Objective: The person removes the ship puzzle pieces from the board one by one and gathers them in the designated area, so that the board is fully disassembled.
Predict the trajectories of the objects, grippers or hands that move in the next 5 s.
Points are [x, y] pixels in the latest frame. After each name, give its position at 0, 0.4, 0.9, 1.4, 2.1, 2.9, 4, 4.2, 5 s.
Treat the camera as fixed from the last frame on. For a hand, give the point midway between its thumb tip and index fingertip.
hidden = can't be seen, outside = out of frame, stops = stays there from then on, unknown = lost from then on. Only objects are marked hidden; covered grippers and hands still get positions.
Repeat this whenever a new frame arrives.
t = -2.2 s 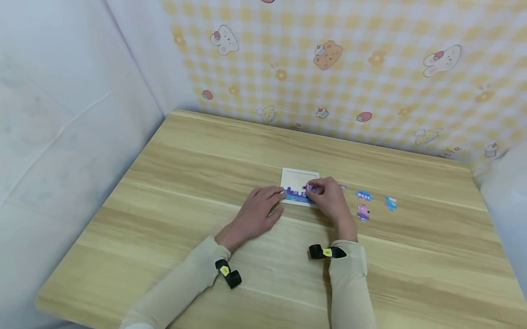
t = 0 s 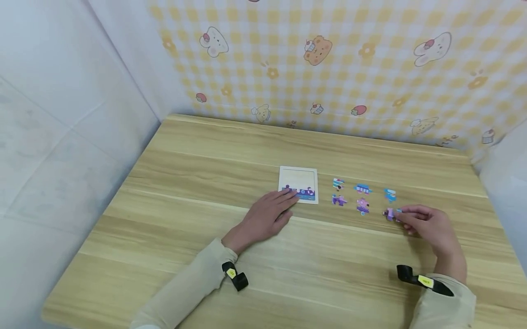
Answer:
blue corner puzzle piece with a purple bow section: [287, 189] [287, 189] [287, 189] [287, 189] [287, 189] [286, 191] [288, 188] [295, 189] [337, 220]
left hand: [293, 207] [293, 206] [293, 207] [281, 209] [274, 211] stops
right hand: [394, 214] [394, 213] [396, 211] [401, 210] [300, 184] [283, 192] [286, 184] [295, 185] [340, 219]

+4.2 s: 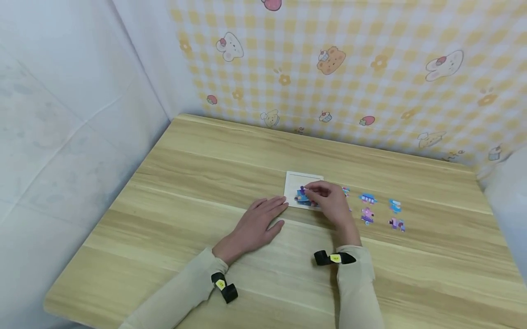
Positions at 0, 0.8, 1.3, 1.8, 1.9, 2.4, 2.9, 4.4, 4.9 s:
blue corner puzzle piece with a purple bow section: [303, 195] [344, 227] stops
right hand: [303, 191] [347, 227] [346, 226] [346, 227] [346, 228] [330, 214] [303, 194] [299, 199] [302, 196]

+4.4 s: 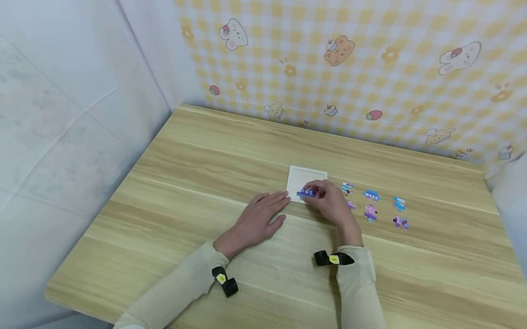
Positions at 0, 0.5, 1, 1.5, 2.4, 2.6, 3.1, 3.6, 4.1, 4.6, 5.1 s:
blue and purple edge puzzle piece with ship windows: [306, 194] [304, 194] [304, 194] [303, 194] [319, 203] [329, 208] [354, 221] [368, 232] stops
right hand: [302, 195] [305, 192] [305, 192] [305, 192] [323, 200] [333, 205] [358, 217] [373, 228] stops

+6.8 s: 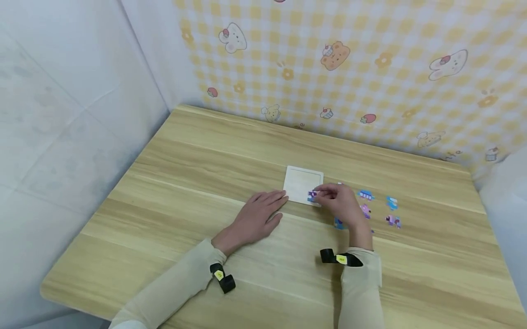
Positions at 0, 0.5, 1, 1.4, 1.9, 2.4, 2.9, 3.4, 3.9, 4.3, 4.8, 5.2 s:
blue and purple corner puzzle piece with a life ring: [313, 196] [314, 196] [314, 196] [314, 196] [314, 197] [315, 199] [324, 202] [341, 208] [354, 216] [367, 223] [385, 233] [396, 239]
right hand: [314, 195] [311, 196] [311, 197] [312, 196] [315, 193] [317, 198] [326, 200] [345, 207] [358, 213] [372, 221] [391, 233] [403, 239]

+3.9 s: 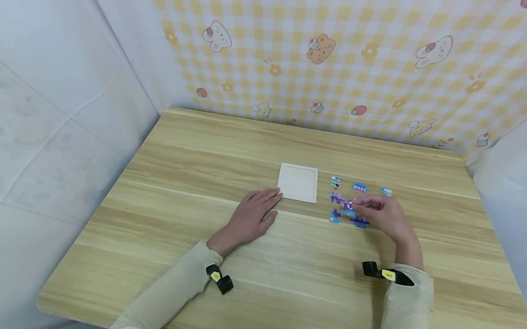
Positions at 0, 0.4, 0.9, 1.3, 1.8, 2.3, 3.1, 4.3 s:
blue and purple corner puzzle piece with a life ring: [348, 209] [361, 216] [380, 226] [391, 230] stops
right hand: [352, 207] [367, 214] [386, 225] [398, 230] [397, 231] stops

